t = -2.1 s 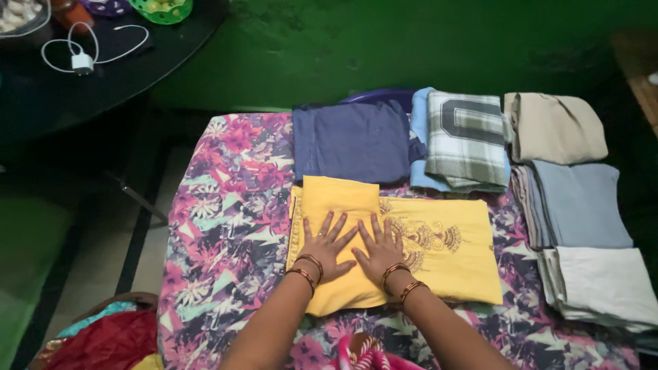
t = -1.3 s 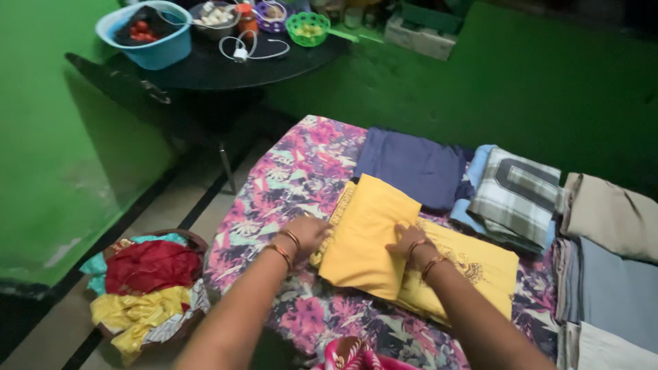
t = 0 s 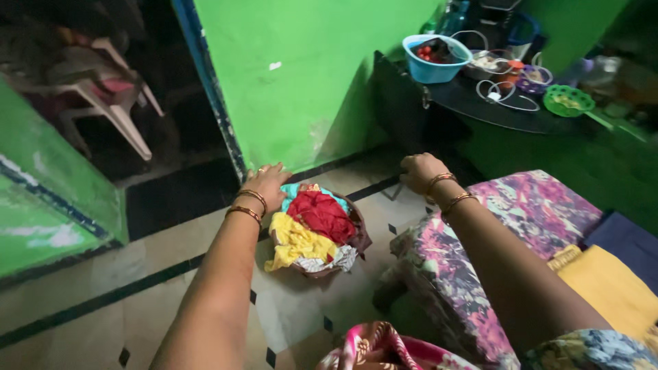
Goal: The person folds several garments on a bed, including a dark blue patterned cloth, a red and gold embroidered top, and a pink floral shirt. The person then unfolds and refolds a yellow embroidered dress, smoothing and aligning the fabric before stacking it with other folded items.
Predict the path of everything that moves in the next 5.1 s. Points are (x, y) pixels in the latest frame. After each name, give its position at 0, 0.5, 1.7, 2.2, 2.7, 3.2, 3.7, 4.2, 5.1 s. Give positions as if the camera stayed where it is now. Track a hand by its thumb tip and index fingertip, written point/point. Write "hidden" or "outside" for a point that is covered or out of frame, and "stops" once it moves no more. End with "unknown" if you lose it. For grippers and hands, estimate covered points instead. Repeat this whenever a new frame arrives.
sheer yellow scarf with brown motifs: (298, 243) (298, 243) (298, 243) (298, 243) (309, 233) (307, 225) (315, 209) (320, 175) (450, 246)
left hand: (283, 195)/(290, 174) (284, 178)/(286, 161) (291, 201)/(286, 186) (293, 231)/(288, 217) (295, 240)/(290, 229) (299, 237)/(292, 225) (324, 191)/(317, 174) (330, 125)/(336, 124) (433, 119)/(438, 119)
right hand: (405, 177)/(404, 168) (346, 164)/(349, 155) (328, 194)/(328, 188) (322, 231)/(319, 227) (317, 253)/(314, 253) (324, 233)/(325, 234) (333, 178)/(328, 178) (370, 121)/(365, 117) outside

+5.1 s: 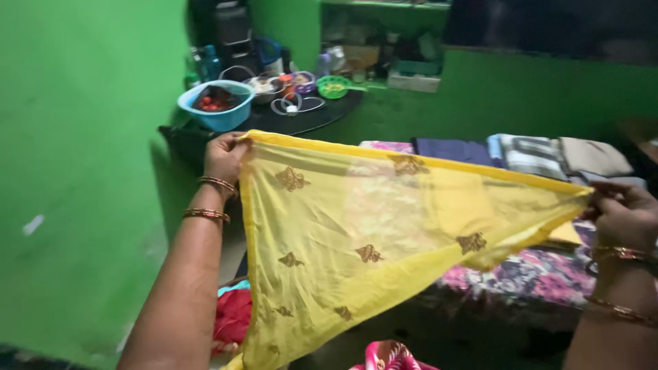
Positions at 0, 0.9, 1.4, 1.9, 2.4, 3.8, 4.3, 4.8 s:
sheer yellow scarf with brown motifs: (355, 231) (562, 309) (599, 310) (590, 290) (599, 296) outside (583, 264) (549, 245)
left hand: (248, 141)/(252, 138) (635, 230)/(609, 229) outside (628, 249)/(610, 254) (548, 252)/(540, 256) (555, 159)/(555, 161) (532, 228)/(538, 235) (535, 244)/(538, 251)
right hand: (601, 191)/(596, 185) outside outside outside outside outside (559, 223)/(556, 219) (485, 227)/(487, 223)

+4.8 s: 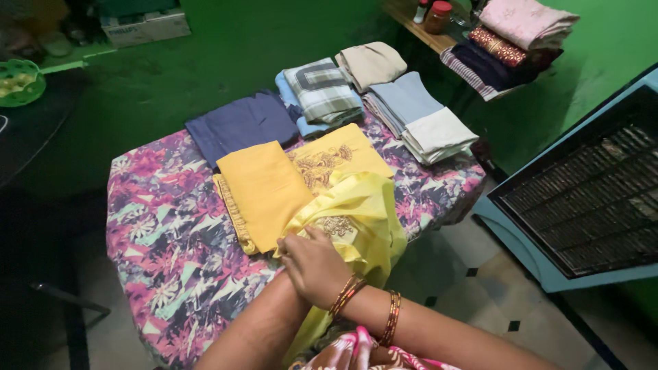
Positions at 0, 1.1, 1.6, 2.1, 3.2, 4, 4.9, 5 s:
sheer yellow scarf with brown motifs: (355, 226) (407, 255) (435, 245) (465, 246) (474, 265) (499, 303) (572, 327) (584, 331)
left hand: (348, 205)/(353, 211) (425, 199)/(420, 192) (370, 186)/(363, 184) (467, 167)/(458, 163) (516, 203)/(505, 201) (514, 237)/(531, 224) (353, 187)/(359, 177) (357, 185)/(362, 170)
right hand: (285, 259)/(285, 250) (461, 152)/(459, 155) (614, 146)/(613, 150) (619, 176)/(613, 176) (539, 229)/(537, 238) (597, 290)/(592, 293) outside outside

